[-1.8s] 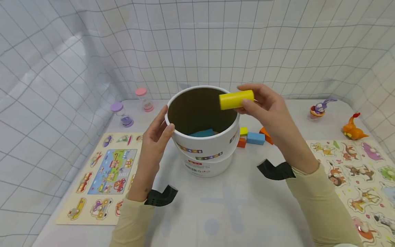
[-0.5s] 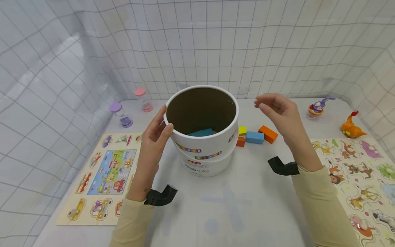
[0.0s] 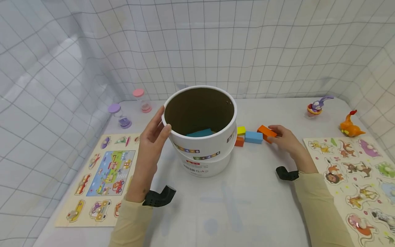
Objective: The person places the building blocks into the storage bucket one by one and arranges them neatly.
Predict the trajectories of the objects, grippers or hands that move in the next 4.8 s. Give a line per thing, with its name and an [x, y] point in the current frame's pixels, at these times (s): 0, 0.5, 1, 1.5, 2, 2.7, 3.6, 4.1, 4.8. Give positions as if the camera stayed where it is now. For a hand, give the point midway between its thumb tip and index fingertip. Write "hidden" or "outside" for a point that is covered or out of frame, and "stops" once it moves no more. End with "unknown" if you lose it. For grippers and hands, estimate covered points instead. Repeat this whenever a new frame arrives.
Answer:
orange rectangular block: [267, 132] [268, 131] [278, 121] [223, 101] [197, 130] stops
light blue rectangular block: [254, 137] [254, 137] [254, 137] [254, 137] [254, 137] [254, 137] [253, 137] [255, 137] [259, 111]
right hand: [262, 132] [265, 131] [276, 113] [226, 92] [193, 107] [252, 114] [252, 139] [253, 137] [260, 111]

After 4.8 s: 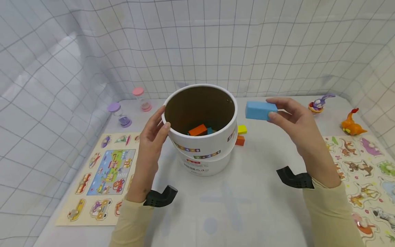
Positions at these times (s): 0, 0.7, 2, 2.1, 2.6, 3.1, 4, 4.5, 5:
red-orange cube block: [240, 140] [240, 140] [241, 144] [241, 144] [244, 141] [252, 133] [219, 98] [212, 131] [212, 131]
right hand: [261, 110] [214, 105] [232, 143] [233, 144] [236, 140] [244, 131] [214, 97] [227, 93] [246, 116]

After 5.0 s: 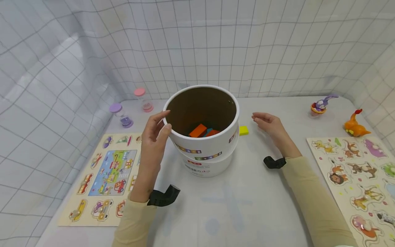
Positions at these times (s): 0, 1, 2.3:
yellow rectangular block: [243, 130] [246, 129] [223, 120]
right hand: [247, 116] [245, 128] [224, 109]

